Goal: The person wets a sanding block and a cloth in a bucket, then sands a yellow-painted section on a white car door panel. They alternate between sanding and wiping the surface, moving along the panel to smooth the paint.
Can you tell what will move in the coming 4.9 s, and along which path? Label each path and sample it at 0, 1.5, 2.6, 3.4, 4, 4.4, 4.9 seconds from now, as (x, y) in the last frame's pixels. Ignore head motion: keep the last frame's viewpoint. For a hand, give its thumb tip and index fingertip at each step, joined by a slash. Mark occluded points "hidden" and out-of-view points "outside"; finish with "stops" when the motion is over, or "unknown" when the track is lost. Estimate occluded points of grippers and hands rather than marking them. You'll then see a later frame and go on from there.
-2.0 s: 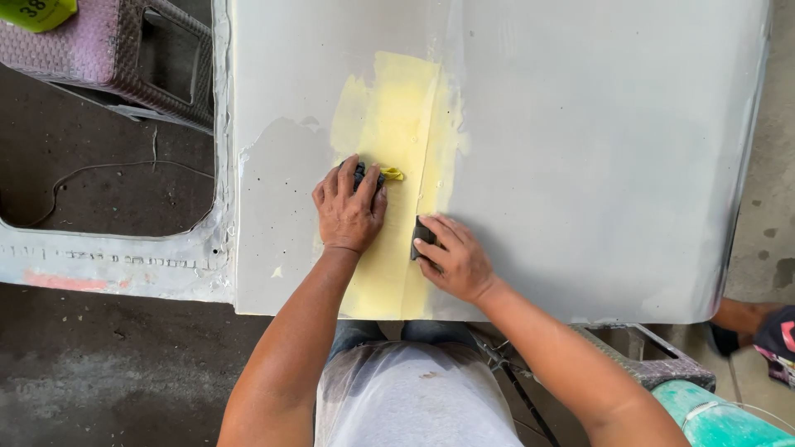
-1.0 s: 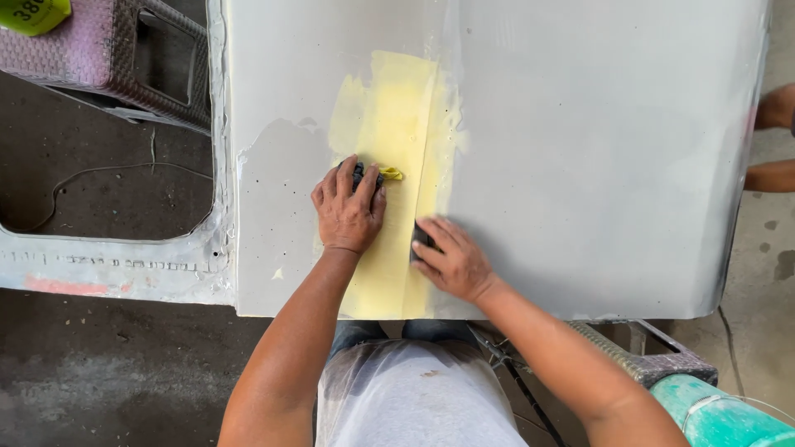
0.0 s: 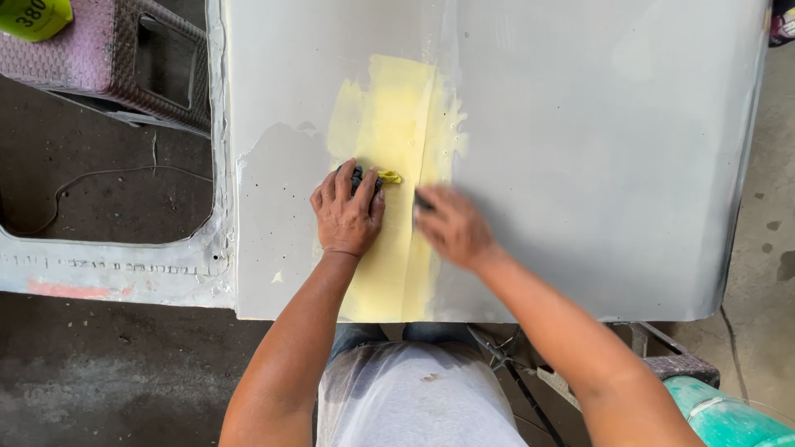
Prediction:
small black sanding block: (424, 204) (425, 195) (435, 214) (432, 142) (429, 176) (434, 208) (434, 215)
yellow and dark gray cloth: (370, 181) (372, 180) (419, 198) (374, 169) stops
left hand: (379, 195)/(373, 170) (381, 194)/(376, 170) (415, 220)/(423, 198) (376, 191)/(375, 167) stops
right hand: (419, 230)/(419, 217) (420, 225)/(421, 208) (429, 238)/(431, 223) (424, 180)/(425, 163) (424, 198)/(429, 179) (439, 252)/(429, 207) (438, 234)/(430, 215)

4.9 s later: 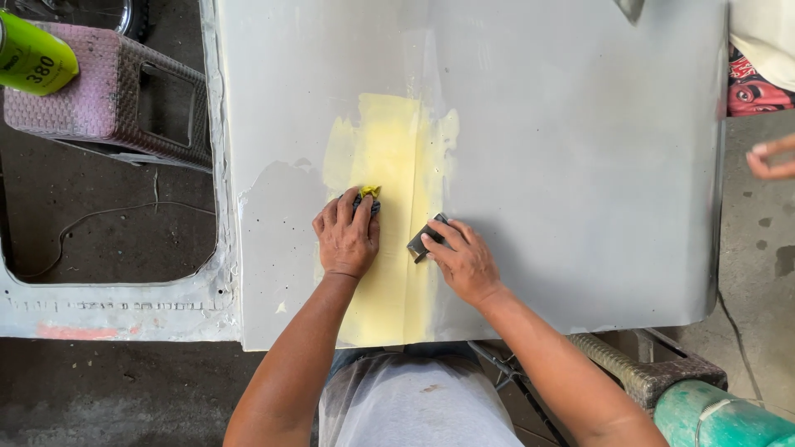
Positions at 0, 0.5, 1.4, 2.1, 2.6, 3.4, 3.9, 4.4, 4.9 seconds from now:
small black sanding block: (427, 237) (421, 249) (343, 257) (246, 230) (119, 297) (119, 327) (110, 327) (112, 327) (84, 326)
yellow and dark gray cloth: (369, 197) (369, 199) (277, 314) (216, 287) (110, 303) (59, 307) (61, 299) (66, 301) (53, 305)
left hand: (371, 219)/(369, 196) (373, 222)/(370, 200) (284, 337)/(275, 316) (218, 308)/(219, 293) (110, 314)/(97, 303) (57, 311)/(47, 307) (78, 313)/(46, 292) (79, 316)/(55, 298) (56, 324)/(37, 308)
right hand: (433, 255)/(424, 238) (411, 282)/(416, 260) (341, 291)/(334, 262) (256, 277)/(239, 250) (148, 322)/(123, 307) (146, 341)/(114, 336) (140, 340)/(104, 338) (144, 343)/(104, 339) (118, 340)/(81, 336)

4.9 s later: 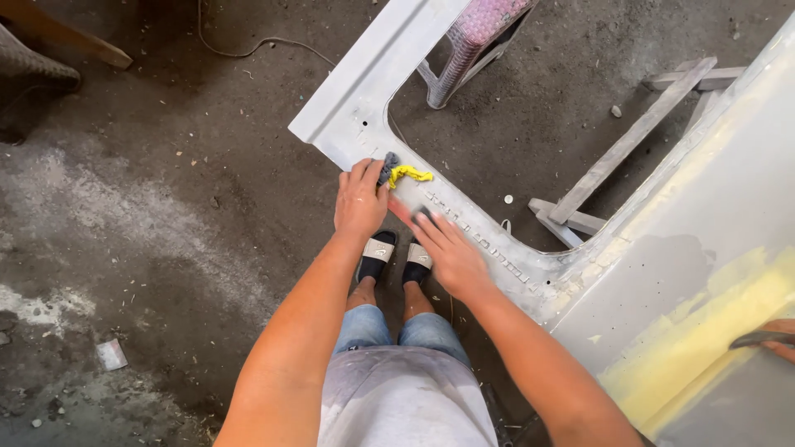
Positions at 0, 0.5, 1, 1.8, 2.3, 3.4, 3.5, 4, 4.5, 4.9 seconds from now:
small black sanding block: (421, 216) (412, 197) (477, 243) (506, 252) (463, 250) (425, 222) (447, 246) (419, 228) (436, 236) (517, 273)
yellow and dark gray cloth: (395, 171) (399, 175) (459, 215) (433, 196) (394, 182) (402, 188) (404, 186) (404, 187) (403, 185) (431, 197)
left hand: (383, 188)/(379, 162) (392, 194)/(387, 167) (451, 249)/(459, 225) (414, 212)/(417, 197) (384, 202)/(382, 181) (405, 211)/(397, 189) (405, 211)/(397, 190) (405, 211)/(397, 189) (405, 211)/(396, 189) (438, 224)/(431, 204)
right hand: (438, 251)/(416, 224) (431, 239)/(411, 210) (472, 278)/(468, 253) (503, 284)/(506, 260) (473, 279)/(462, 256) (443, 261)/(429, 233) (466, 279)/(451, 251) (440, 265)/(425, 238) (455, 277)/(439, 248) (511, 303)/(509, 280)

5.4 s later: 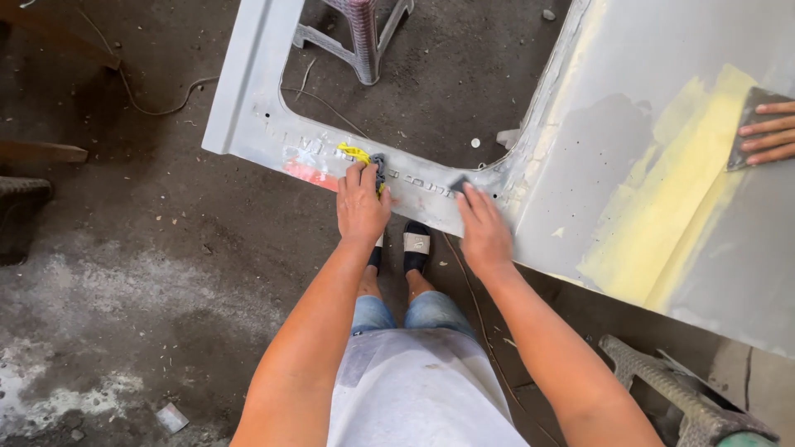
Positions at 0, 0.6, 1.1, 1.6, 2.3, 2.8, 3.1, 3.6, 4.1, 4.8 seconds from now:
small black sanding block: (461, 186) (486, 186) (485, 188) (462, 182) (459, 194) (425, 208) (444, 211) (417, 200) (427, 208) (427, 210)
left hand: (387, 191)/(375, 165) (386, 195)/(379, 166) (384, 197)/(378, 168) (384, 197)/(378, 168) (385, 198)/(379, 168) (383, 198)/(377, 168) (382, 198)/(378, 169) (398, 198)/(378, 170) (409, 203)/(381, 170) (414, 209)/(383, 171)
right hand: (468, 216)/(458, 191) (482, 217)/(474, 193) (482, 213)/(478, 190) (465, 216)/(458, 189) (458, 225)/(455, 201) (436, 240)/(426, 216) (458, 242)/(442, 219) (430, 231)/(420, 209) (443, 227)/(446, 202) (436, 210)/(445, 195)

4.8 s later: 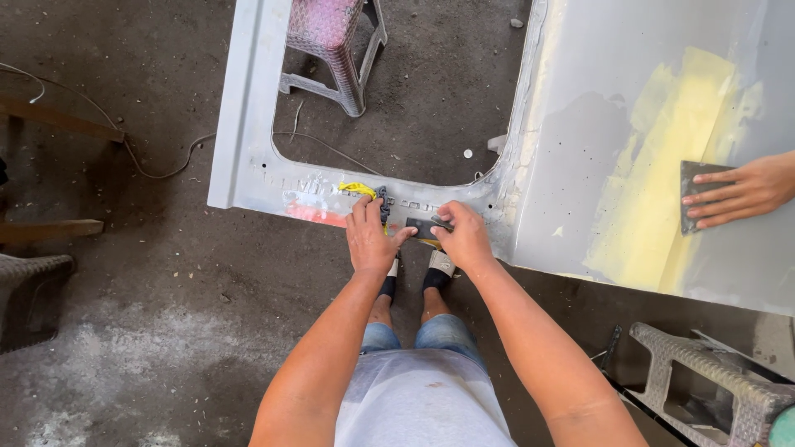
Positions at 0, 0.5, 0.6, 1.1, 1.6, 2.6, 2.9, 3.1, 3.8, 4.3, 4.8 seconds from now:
small black sanding block: (426, 230) (433, 221) (437, 218) (456, 218) (452, 217) (526, 233) (614, 238) (663, 234) (683, 246) (699, 206) (717, 158)
yellow and dark gray cloth: (375, 196) (405, 252) (406, 250) (421, 251) (430, 260) (490, 271) (577, 272) (626, 257) (662, 159) (651, 146) (648, 147)
left hand: (413, 231)/(378, 200) (412, 214)/(417, 208) (416, 210)/(425, 216) (437, 216)/(442, 220) (445, 235)/(447, 233) (529, 242)/(518, 250) (626, 257)/(602, 257) (670, 256)/(642, 240) (655, 182)/(672, 159) (649, 173)/(655, 150) (647, 176)/(650, 148)
right hand: (434, 229)/(441, 213) (450, 227)/(460, 211) (455, 226)/(463, 214) (472, 200)/(475, 202) (467, 210)/(479, 206) (523, 253)/(534, 232) (608, 262)/(613, 247) (659, 257)/(662, 243) (679, 263)/(690, 248) (690, 221)/(703, 203) (701, 177)/(714, 162)

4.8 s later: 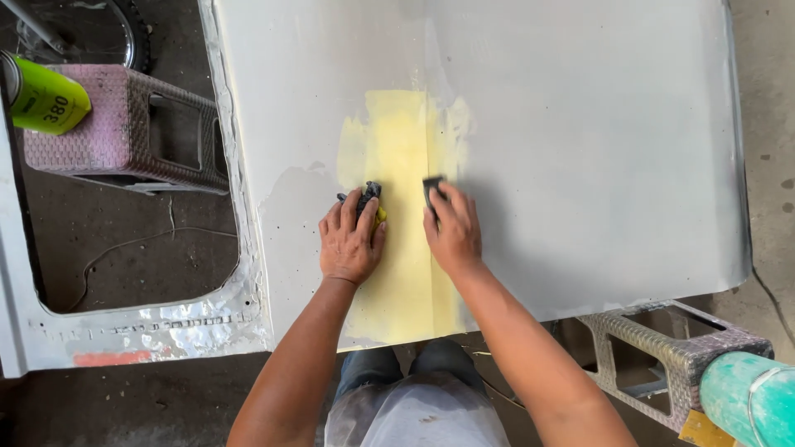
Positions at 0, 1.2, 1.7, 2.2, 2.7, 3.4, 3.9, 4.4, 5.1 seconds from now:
small black sanding block: (434, 191) (441, 230) (444, 239) (443, 234) (443, 247) (438, 251) (439, 240) (441, 230) (443, 269)
right hand: (427, 214)/(432, 196) (436, 259)/(438, 231) (439, 266)/(440, 240) (436, 264)/(435, 241) (440, 274)/(435, 251) (439, 285)/(432, 260) (436, 275)/(433, 252) (433, 267)/(431, 245) (439, 293)/(435, 271)

